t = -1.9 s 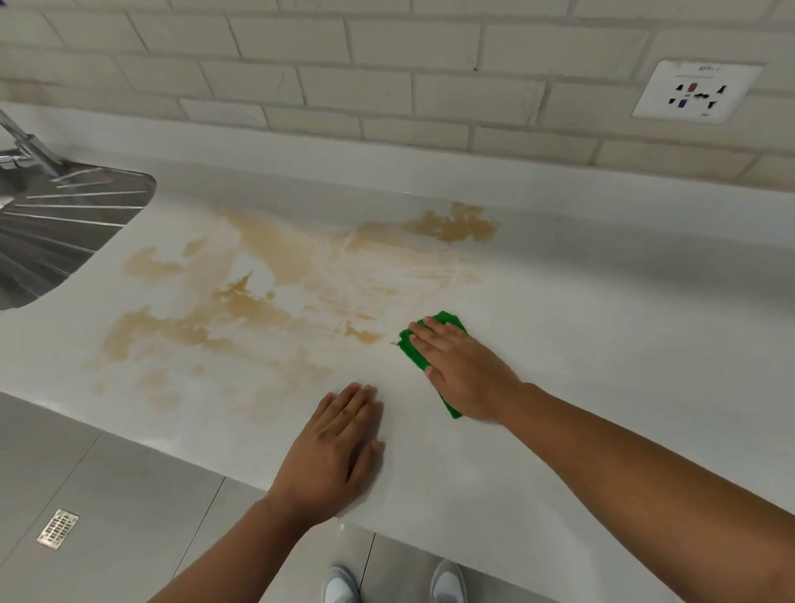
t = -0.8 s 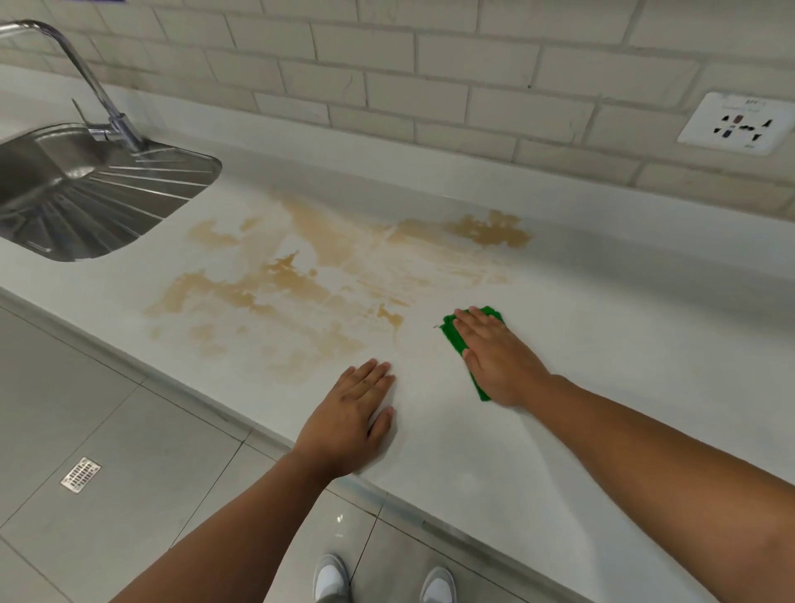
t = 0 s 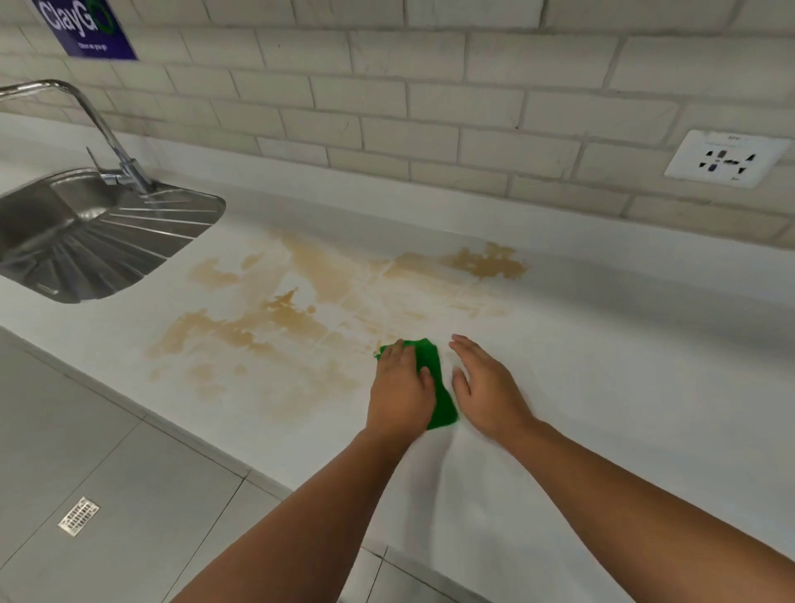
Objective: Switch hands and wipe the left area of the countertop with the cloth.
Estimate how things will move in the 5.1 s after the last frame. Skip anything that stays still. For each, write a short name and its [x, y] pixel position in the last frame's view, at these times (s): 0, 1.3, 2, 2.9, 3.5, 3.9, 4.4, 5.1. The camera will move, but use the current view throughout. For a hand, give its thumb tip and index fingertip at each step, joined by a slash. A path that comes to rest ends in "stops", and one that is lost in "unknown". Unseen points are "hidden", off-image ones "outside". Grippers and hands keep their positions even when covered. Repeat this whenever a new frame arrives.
green cloth: [420, 379] [251, 341] [349, 408] [373, 360] [356, 432] [396, 373] [375, 428] [334, 289]
left hand: [421, 365]/[412, 343] [260, 344]/[263, 318] [349, 425]/[370, 390] [385, 368]/[391, 340] [362, 451]/[376, 413] [413, 382]/[411, 350] [380, 444]/[393, 406] [341, 290]/[336, 271]
right hand: [458, 369]/[451, 339] [402, 416]/[425, 383] [410, 449]/[436, 417] [528, 536]/[547, 487] [549, 566]/[575, 508] [548, 561]/[572, 506] [522, 459]/[532, 439] [512, 351]/[534, 336]

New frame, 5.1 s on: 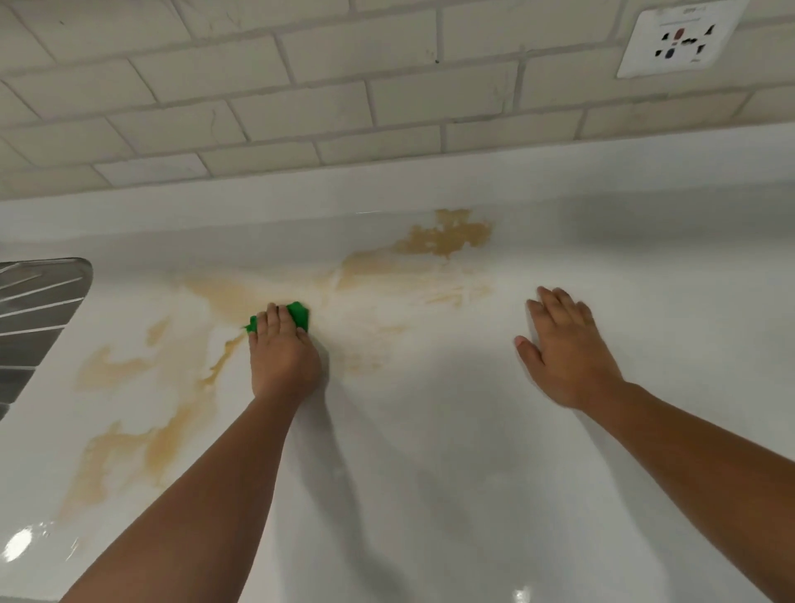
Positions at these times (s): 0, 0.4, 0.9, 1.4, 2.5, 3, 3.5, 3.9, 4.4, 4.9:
green cloth: [282, 331] [405, 322] [314, 361] [309, 272] [445, 313] [344, 341] [348, 252] [386, 233] [450, 220] [505, 216]
left hand: [292, 329]/[276, 306] [411, 332]/[422, 303] [321, 369]/[324, 337] [317, 272]/[309, 249] [447, 315]/[466, 298] [358, 350]/[355, 320] [355, 252]/[350, 232] [392, 233]/[385, 218] [455, 222]/[455, 200] [504, 215]/[518, 207]
right hand: [522, 335]/[533, 304] [521, 334]/[533, 303] [524, 334]/[532, 302] [523, 296]/[538, 271] [520, 299]/[538, 270] [521, 302]/[539, 271] [533, 268]/[543, 253] [537, 265]/[550, 246] stops

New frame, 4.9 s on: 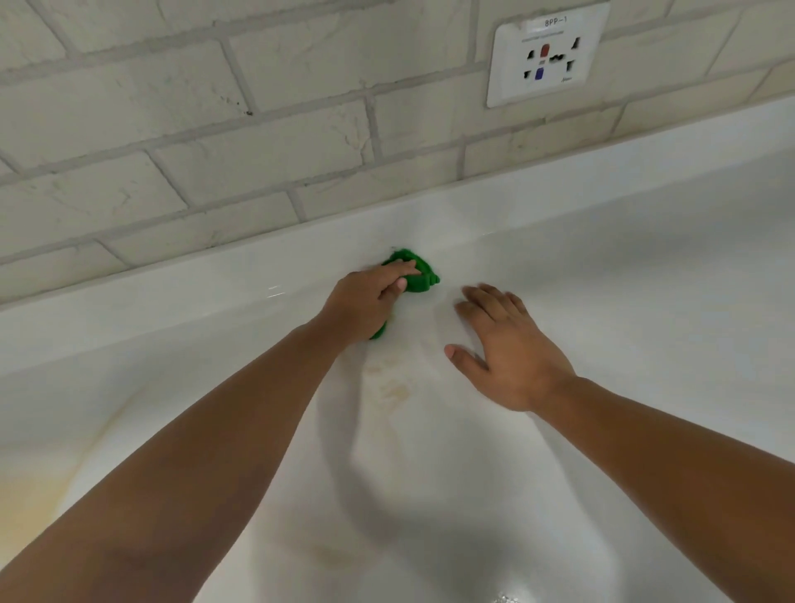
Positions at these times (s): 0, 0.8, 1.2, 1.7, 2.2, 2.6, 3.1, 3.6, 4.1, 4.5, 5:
green cloth: [402, 282] [301, 394] [325, 327] [405, 476] outside [230, 482] outside [189, 458] [394, 475] outside outside
left hand: [400, 282]/[415, 267] [305, 407]/[306, 374] [337, 329]/[329, 301] [410, 482]/[420, 461] outside/[225, 567] [219, 471]/[228, 446] outside [198, 458]/[187, 425] [412, 489]/[413, 429] outside outside
right hand: [452, 345]/[459, 304] [462, 344]/[461, 310] [460, 342]/[460, 309] [470, 366]/[473, 338] [446, 491]/[436, 433] [444, 504]/[439, 441] [448, 510]/[440, 442] [444, 507]/[436, 437] [531, 569]/[515, 495] outside outside

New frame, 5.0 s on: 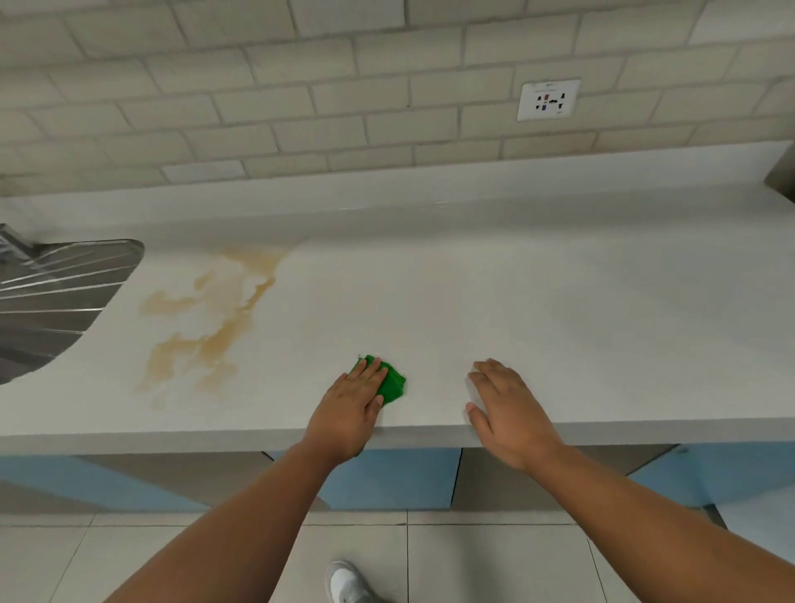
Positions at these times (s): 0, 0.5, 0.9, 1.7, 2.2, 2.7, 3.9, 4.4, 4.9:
green cloth: [373, 385] [205, 398] [81, 397] [188, 343] [234, 349] [178, 367] [307, 355] [313, 365] [328, 371]
left hand: [377, 393]/[383, 363] [206, 402]/[214, 376] [85, 400]/[86, 379] [193, 336]/[198, 318] [239, 349]/[251, 330] [175, 370]/[189, 350] [249, 327]/[261, 320] [180, 366]/[187, 353] [141, 370]/[151, 353]
right hand: [473, 402]/[471, 371] [337, 386]/[349, 359] [266, 366]/[291, 344] [269, 364]/[294, 337] [269, 363]/[294, 337] [269, 364]/[293, 338] [308, 344]/[316, 322] [290, 360]/[306, 330] [309, 370]/[333, 340]

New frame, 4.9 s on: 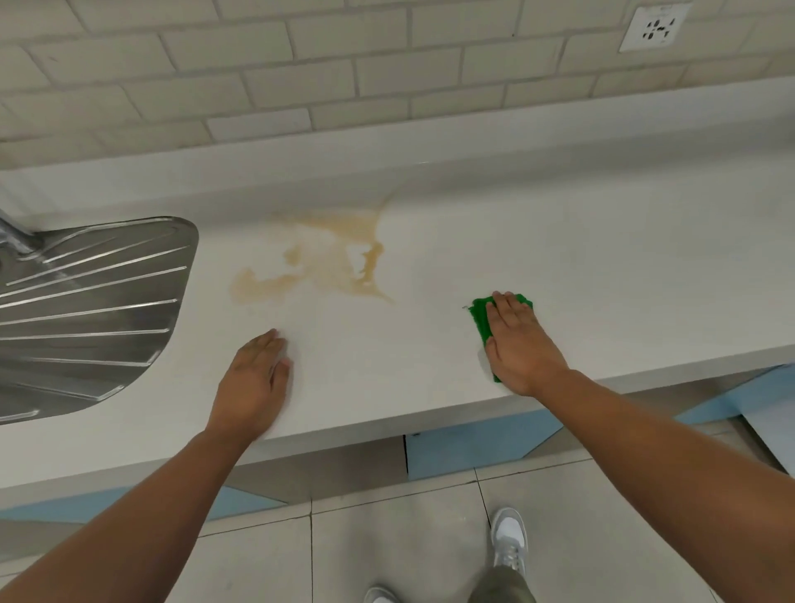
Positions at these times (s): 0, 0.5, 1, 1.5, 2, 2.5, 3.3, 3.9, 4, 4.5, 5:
green cloth: [503, 333] [393, 360] [502, 293] [397, 324] [534, 286] [462, 242] [457, 225] [429, 212] [429, 202] [386, 194] [314, 197]
left hand: [283, 361]/[282, 341] [276, 361]/[278, 344] [277, 361]/[278, 345] [281, 360]/[280, 341] [291, 352]/[280, 341] [307, 343]/[284, 333] [322, 319]/[318, 308] [280, 273]/[271, 269] [268, 265]/[256, 262] [236, 240]/[225, 240] [216, 237]/[214, 241]
right hand: [490, 334]/[492, 301] [383, 369]/[378, 330] [488, 291]/[497, 262] [389, 330]/[384, 298] [524, 286]/[525, 258] [450, 244]/[446, 220] [446, 226]/[443, 204] [418, 210]/[417, 197] [418, 202]/[421, 186] [375, 191]/[376, 172] [303, 196]/[301, 177]

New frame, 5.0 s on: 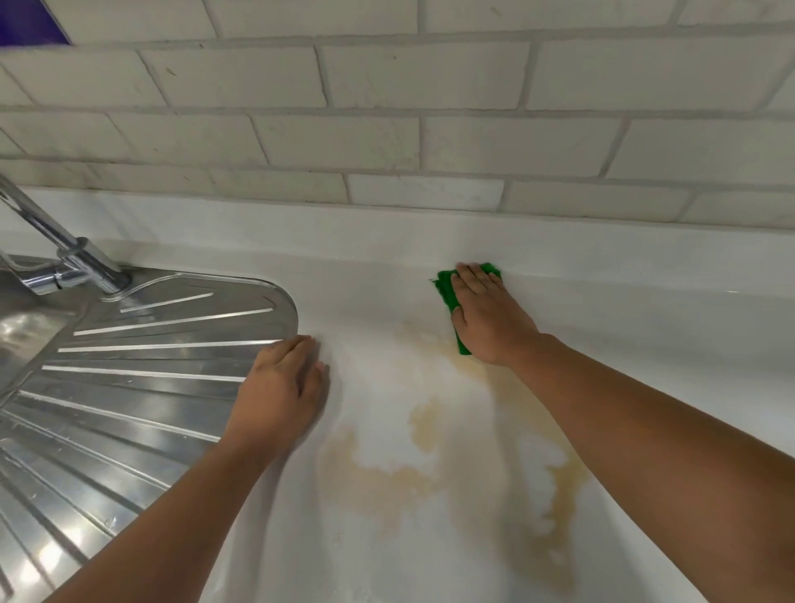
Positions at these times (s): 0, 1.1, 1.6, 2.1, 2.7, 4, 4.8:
green cloth: [470, 305] [323, 381] [343, 414] [360, 345] [491, 302] [376, 372] [553, 397]
left hand: [319, 366]/[314, 357] [239, 385]/[242, 368] [360, 400]/[306, 382] [378, 318]/[362, 298] [518, 284]/[508, 274] [383, 352]/[380, 333] [571, 393]/[585, 374]
right hand: [455, 303]/[457, 269] [318, 394]/[298, 353] [496, 377]/[483, 338] [705, 419]/[701, 384] [706, 397]/[699, 364] [672, 444]/[657, 402] [678, 442]/[660, 401]

